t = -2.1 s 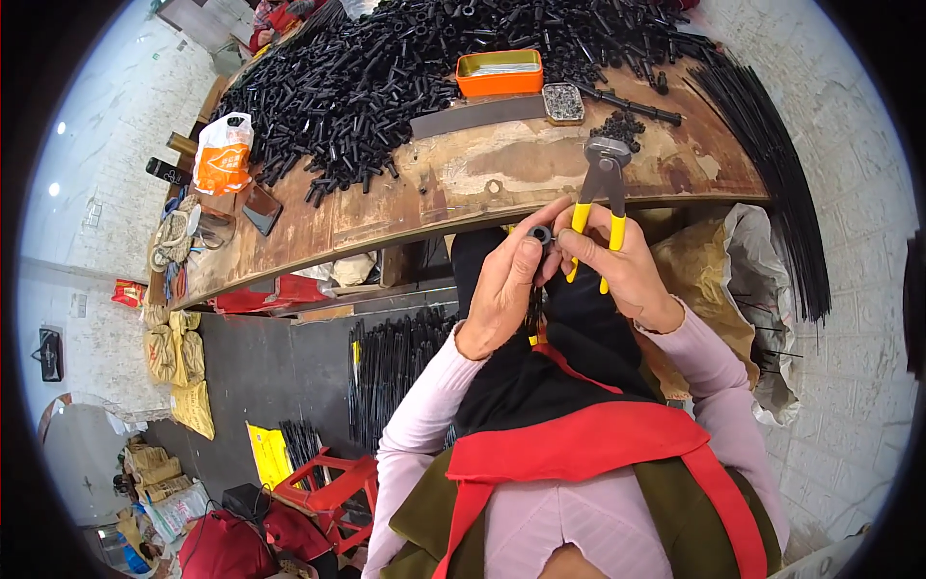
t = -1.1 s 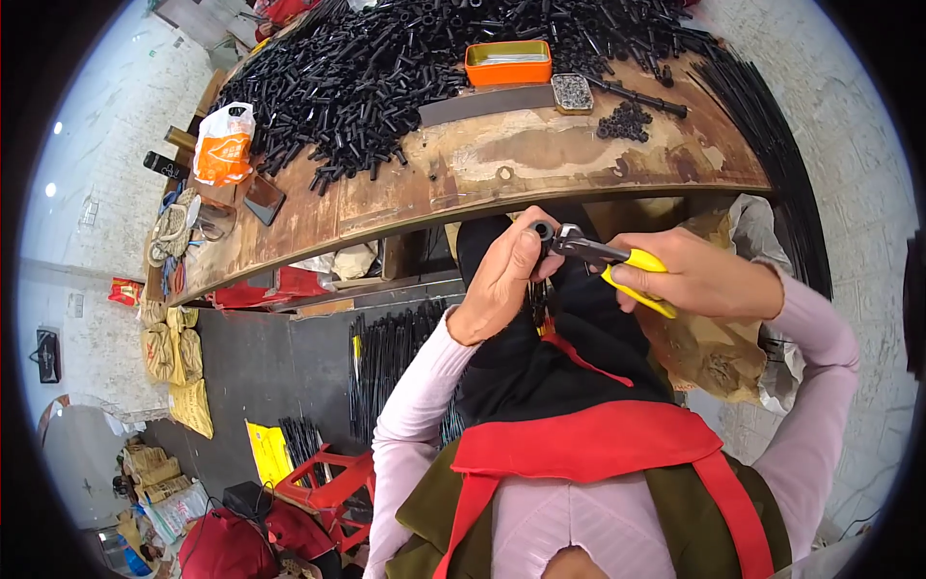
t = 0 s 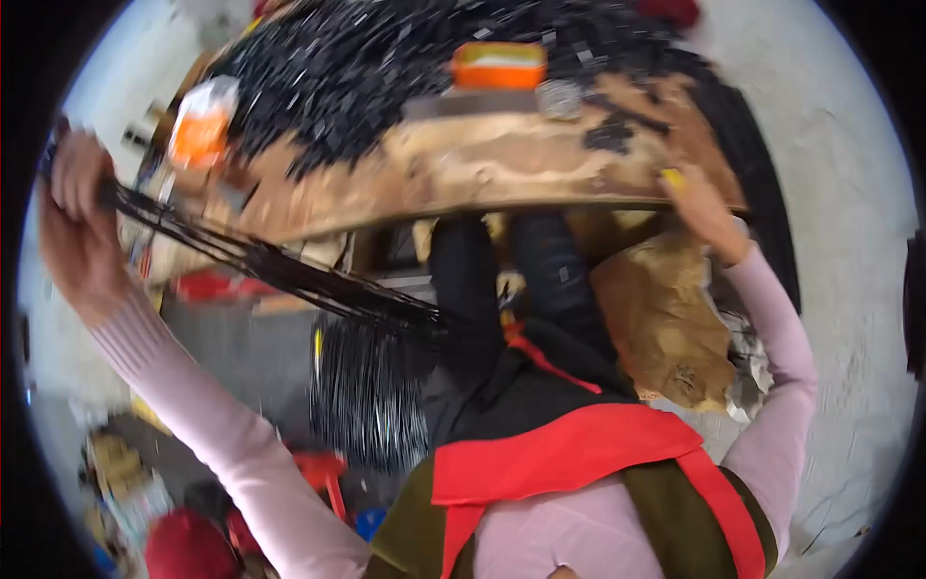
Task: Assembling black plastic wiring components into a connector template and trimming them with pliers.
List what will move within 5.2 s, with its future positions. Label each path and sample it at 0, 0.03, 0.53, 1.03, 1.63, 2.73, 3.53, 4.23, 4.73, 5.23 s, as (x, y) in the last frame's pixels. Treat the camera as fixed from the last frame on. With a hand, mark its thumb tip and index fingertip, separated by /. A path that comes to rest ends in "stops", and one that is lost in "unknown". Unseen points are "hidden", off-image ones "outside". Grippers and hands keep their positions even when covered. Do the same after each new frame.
yellow-handled cutting pliers: (673, 178) (678, 173) (688, 176) (698, 178) stops
bundle of thin black ribs: hidden hidden hidden hidden hidden hidden (703, 24) (501, 84) (493, 121) (510, 146)
right hand: (663, 182)/(670, 175) (671, 178)/(678, 169) (700, 164)/(707, 163) (739, 178)/(747, 174) (733, 168)/(737, 175) (761, 122)/(767, 136) outside outside outside (515, 113)/(556, 123)

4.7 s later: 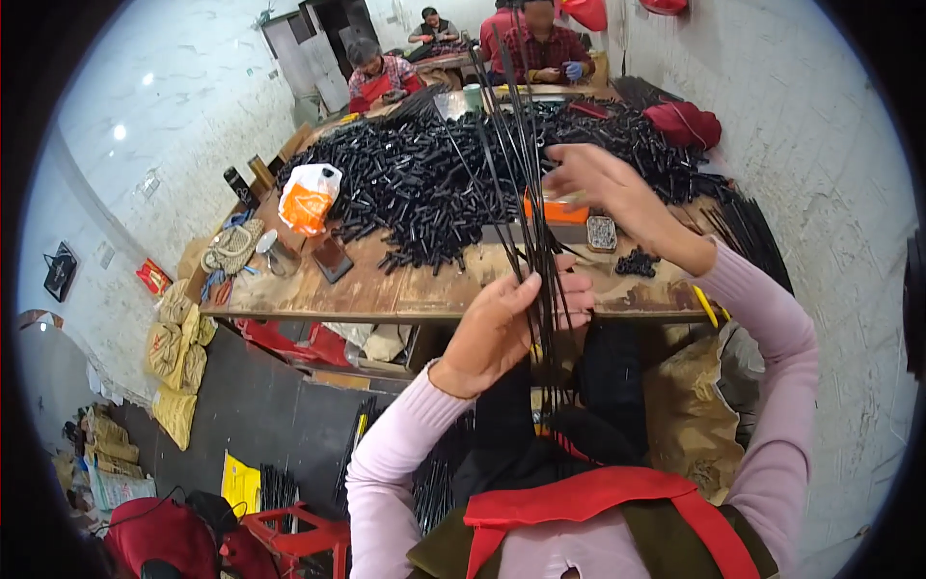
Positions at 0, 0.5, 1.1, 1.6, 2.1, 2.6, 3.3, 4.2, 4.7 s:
bundle of thin black ribs: (541, 261) (551, 277) (549, 271) (563, 273) (562, 239) (558, 240) (542, 288) (539, 282) (541, 280)
left hand: (534, 272)/(569, 262) (561, 290)/(580, 267) (557, 273)/(570, 260) (574, 290)/(587, 274) (558, 244)/(581, 240) (553, 242)/(576, 247) (521, 302)/(525, 297) (533, 264)/(531, 243) (536, 259)/(541, 238)
right hand: (569, 160)/(552, 163) (555, 255)/(583, 261) (628, 164)/(618, 174) (763, 223)/(767, 218) (565, 126)/(521, 150) (539, 195)/(522, 199) (535, 321)/(527, 315) stops

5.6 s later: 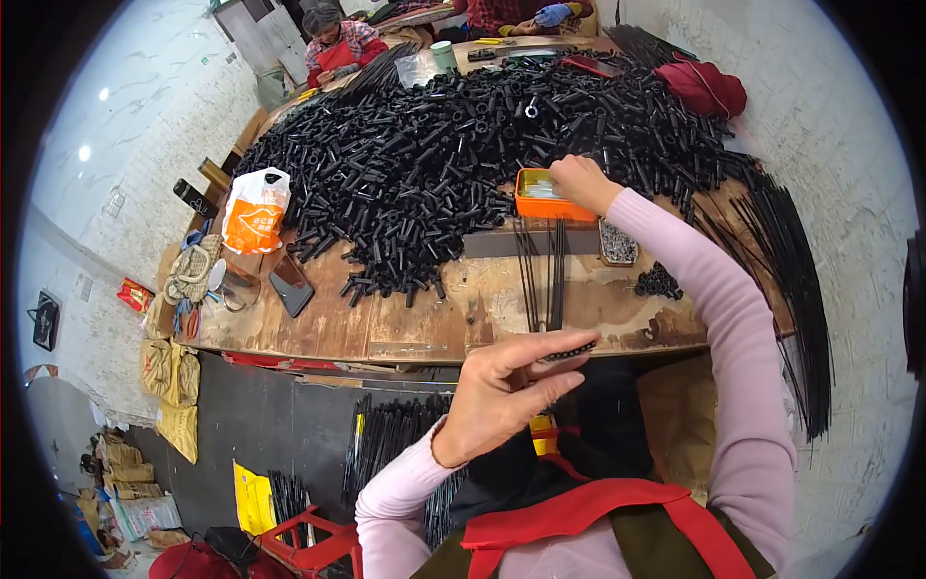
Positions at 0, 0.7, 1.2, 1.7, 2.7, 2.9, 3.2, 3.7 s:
bundle of thin black ribs: (547, 311) (540, 333) (539, 339) (541, 345) (535, 339) (532, 342) (536, 344) (540, 327)
thin silver wire: (547, 184) hidden hidden (570, 313) (559, 307) (541, 304) (547, 307) hidden
left hand: (569, 381)/(582, 332) (548, 315)/(553, 286) (540, 315)/(548, 290) (547, 324)/(555, 300) (533, 322)/(540, 295) (526, 318)/(532, 291) (527, 317)/(530, 288) (548, 372)/(559, 308)
right hand: (559, 181)/(562, 180) (613, 315)/(571, 296) (622, 322)/(567, 296) (614, 327)/(587, 303) (622, 314)/(587, 290) (609, 327)/(570, 295) (602, 327)/(562, 297) (601, 270)/(591, 253)

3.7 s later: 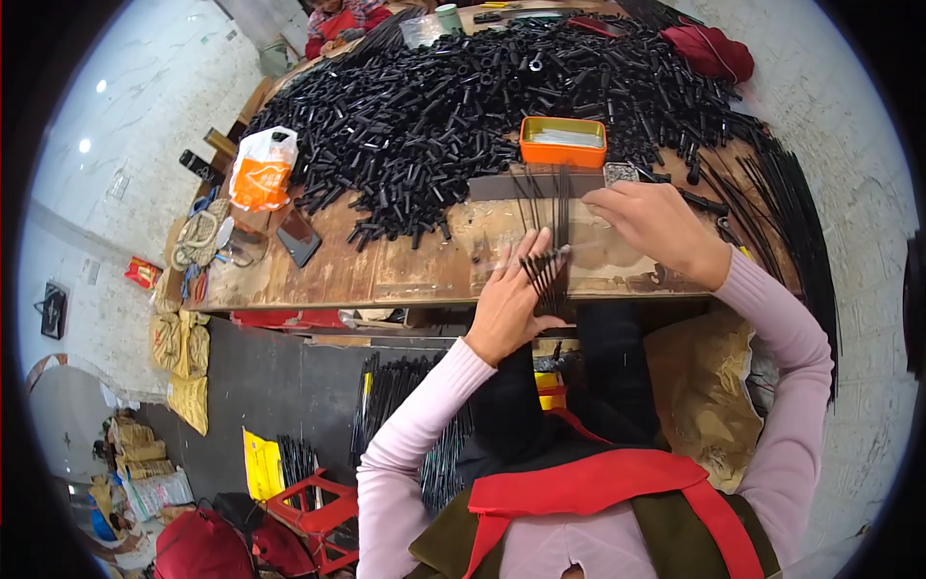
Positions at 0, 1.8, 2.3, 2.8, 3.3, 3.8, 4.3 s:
thin silver wire: hidden hidden hidden hidden (552, 133) (564, 175) (541, 174)
left hand: (553, 316)/(565, 248) (543, 294)/(573, 244) unknown
right hand: (606, 209)/(596, 192) (586, 179)/(571, 168) (570, 171)/(563, 162) (567, 146)/(565, 140) (578, 138)/(576, 135) (592, 173)/(587, 167) (595, 181)/(572, 168)

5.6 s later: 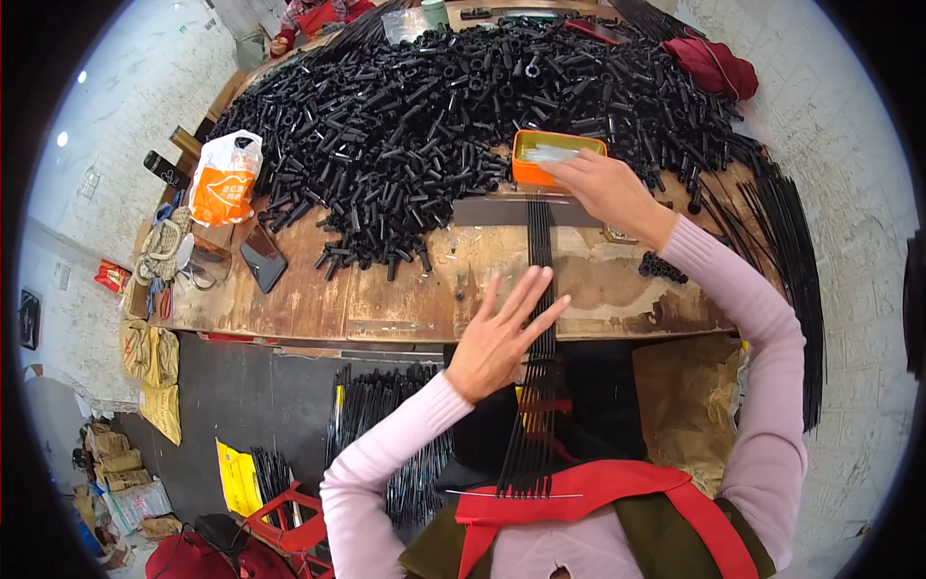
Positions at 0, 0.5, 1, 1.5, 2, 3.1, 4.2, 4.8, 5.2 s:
bundle of thin black ribs: (538, 355) (575, 247) (582, 261) (646, 368) (566, 359) (565, 343) (573, 342) (571, 342) (562, 337)
black plastic tube connector: hidden hidden hidden hidden hidden (330, 159) (273, 268) (312, 302) (501, 249)
left hand: (513, 344)/(561, 293) (532, 227)/(546, 213) (585, 357)/(584, 365) (578, 362)/(586, 311) (563, 438)/(564, 411) (337, 166)/(329, 166) (286, 262)/(282, 255) (321, 285)/(315, 275) (495, 252)/(498, 234)
right hand: (571, 194)/(552, 174) (554, 330)/(533, 327) (789, 194)/(785, 85) (681, 132)/(630, 236) (560, 370)/(544, 394) (548, 348)/(549, 345) (555, 339)/(554, 335) (552, 341)/(552, 336) (543, 343)/(543, 338)

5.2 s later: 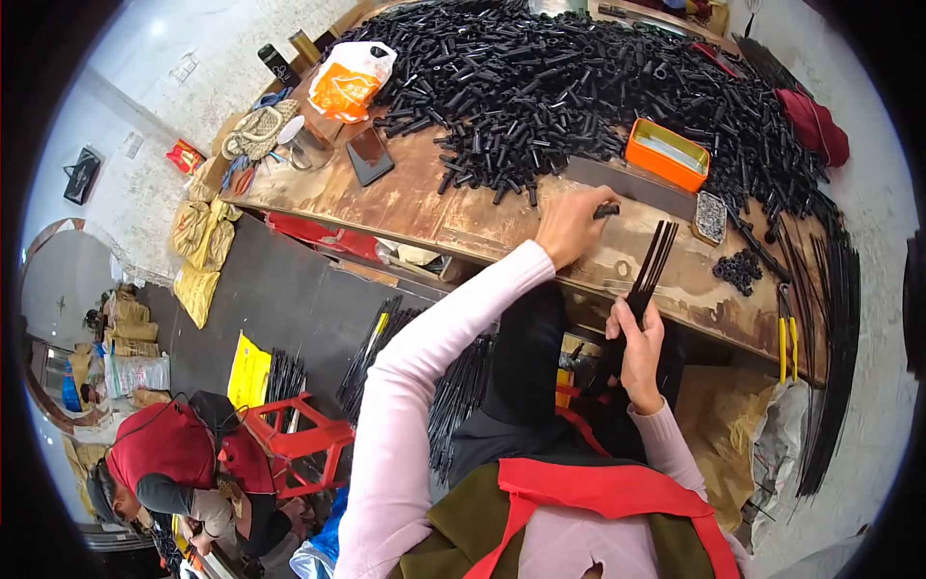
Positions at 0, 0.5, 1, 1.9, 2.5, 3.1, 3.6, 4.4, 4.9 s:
bundle of thin black ribs: (637, 304) (631, 308) (615, 314) (578, 455) stops
black plastic tube connector: (605, 211) (602, 202) (605, 179) (515, 316) (513, 333) (514, 331) (515, 330) (514, 330) (519, 338)
left hand: (599, 212)/(606, 198) (609, 203)/(599, 192) (631, 205)/(627, 191) (529, 294)/(541, 285) (541, 327)/(554, 322) (548, 327)/(552, 300) (548, 327)/(555, 317) (548, 327)/(553, 316) (552, 329)/(563, 317)
right hand: (619, 303)/(619, 300) (618, 301)/(617, 298) (631, 297)/(604, 298) (571, 383)/(569, 381) stops

